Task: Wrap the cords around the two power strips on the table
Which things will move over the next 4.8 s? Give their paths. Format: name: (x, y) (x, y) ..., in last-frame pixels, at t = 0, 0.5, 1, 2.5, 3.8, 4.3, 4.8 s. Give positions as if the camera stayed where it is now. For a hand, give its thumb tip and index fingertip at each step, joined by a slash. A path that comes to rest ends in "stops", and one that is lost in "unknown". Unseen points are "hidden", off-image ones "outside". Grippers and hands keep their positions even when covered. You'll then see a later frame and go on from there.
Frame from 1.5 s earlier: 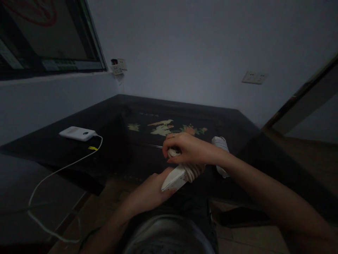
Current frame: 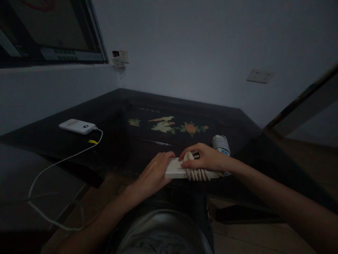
cream power strip with cord: (192, 169) (184, 183) (186, 162) (176, 158) stops
left hand: (172, 177)/(177, 158) (177, 185)/(184, 179) (186, 175)/(183, 160) (178, 167)/(175, 157) (175, 170)/(172, 154) (176, 172)/(169, 153) (177, 173)/(172, 156)
right hand: (181, 166)/(178, 162) (183, 182)/(175, 169) (194, 162)/(206, 157) (182, 165)/(184, 152) (177, 160)/(174, 148) (179, 161)/(178, 147) (179, 162)/(181, 146)

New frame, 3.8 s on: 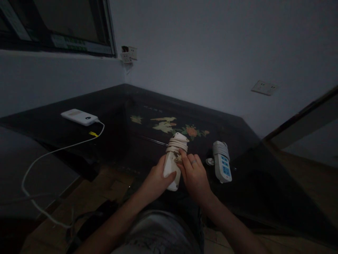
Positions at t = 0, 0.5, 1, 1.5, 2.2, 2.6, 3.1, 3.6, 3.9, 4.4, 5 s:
cream power strip with cord: (175, 161) (177, 159) (177, 161) (184, 170) (185, 171) (186, 176) (187, 176) (187, 161) (194, 154) (199, 161) (198, 156)
left hand: (176, 171)/(173, 155) (176, 174)/(171, 154) (178, 175)/(173, 157) (184, 187)/(179, 163) (182, 189)/(179, 166) (180, 194)/(178, 168) (183, 194)/(179, 168) (188, 179)/(182, 158) (188, 176)/(188, 154) (197, 174)/(194, 155) (200, 159)/(197, 148)
right hand: (178, 162)/(177, 149) (181, 163)/(181, 148) (180, 164)/(184, 148) (182, 180)/(189, 152) (186, 185)/(207, 159) (188, 194)/(212, 154) (190, 195)/(214, 157) (197, 175)/(217, 152) (195, 168)/(207, 152) (202, 157)/(205, 149) (204, 163)/(208, 151)

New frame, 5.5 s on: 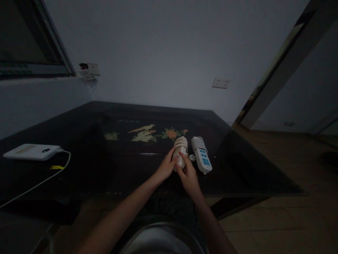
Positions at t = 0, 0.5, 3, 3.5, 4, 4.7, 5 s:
left hand: (178, 156)/(177, 147) (186, 156)/(182, 146) unknown
right hand: (177, 165)/(179, 153) (187, 165)/(185, 156) (154, 139)/(153, 142) stops

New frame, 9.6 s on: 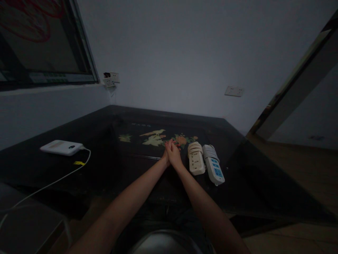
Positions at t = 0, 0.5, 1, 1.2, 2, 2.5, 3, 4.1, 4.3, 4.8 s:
cream power strip with cord: (196, 159) (196, 159) (196, 159) (196, 159) (196, 159) (197, 158) (204, 156) (190, 141) (185, 141) (181, 144)
white power strip with blue sockets: (213, 164) (213, 164) (213, 164) (213, 164) (213, 164) (215, 161) (218, 156) (222, 158) stops
left hand: (174, 140)/(177, 140) (172, 140)/(177, 141) (170, 141)/(176, 141) (174, 140)/(177, 141) (192, 156)/(190, 153) (201, 162)/(191, 151) (207, 160)/(196, 149) (185, 148)/(183, 136) (191, 157)/(186, 143) (190, 157)/(187, 148)
right hand: (166, 144)/(164, 145) (166, 144)/(165, 144) (166, 144)/(165, 144) (166, 145)/(165, 145) (206, 169)/(206, 160) (208, 173)/(207, 163) (213, 169)/(212, 160) (197, 137)/(194, 132) (189, 143)/(192, 134) (185, 146)/(189, 143)

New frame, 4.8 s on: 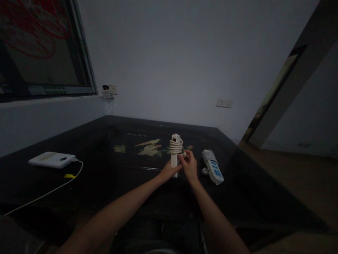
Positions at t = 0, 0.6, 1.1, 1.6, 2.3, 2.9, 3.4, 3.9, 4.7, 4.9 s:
cream power strip with cord: (175, 154) (176, 156) (176, 155) (176, 155) (175, 154) (178, 153) (182, 162) (182, 170) (176, 163) (176, 163)
left hand: (184, 166)/(182, 158) (184, 165)/(182, 160) (183, 164)/(182, 160) (184, 164)/(182, 159) (181, 163)/(181, 159) (182, 166)/(181, 159) (176, 173)/(177, 165) (174, 172)/(179, 179) (171, 166)/(175, 162) (172, 167)/(175, 163)
right hand: (179, 156)/(183, 153) (180, 156)/(181, 155) (180, 157)/(180, 155) (180, 158)/(180, 155) (180, 159)/(179, 153) (186, 154)/(188, 149) (190, 150)/(190, 144) (196, 144)/(194, 142) (195, 149)/(198, 146) (194, 150)/(196, 148)

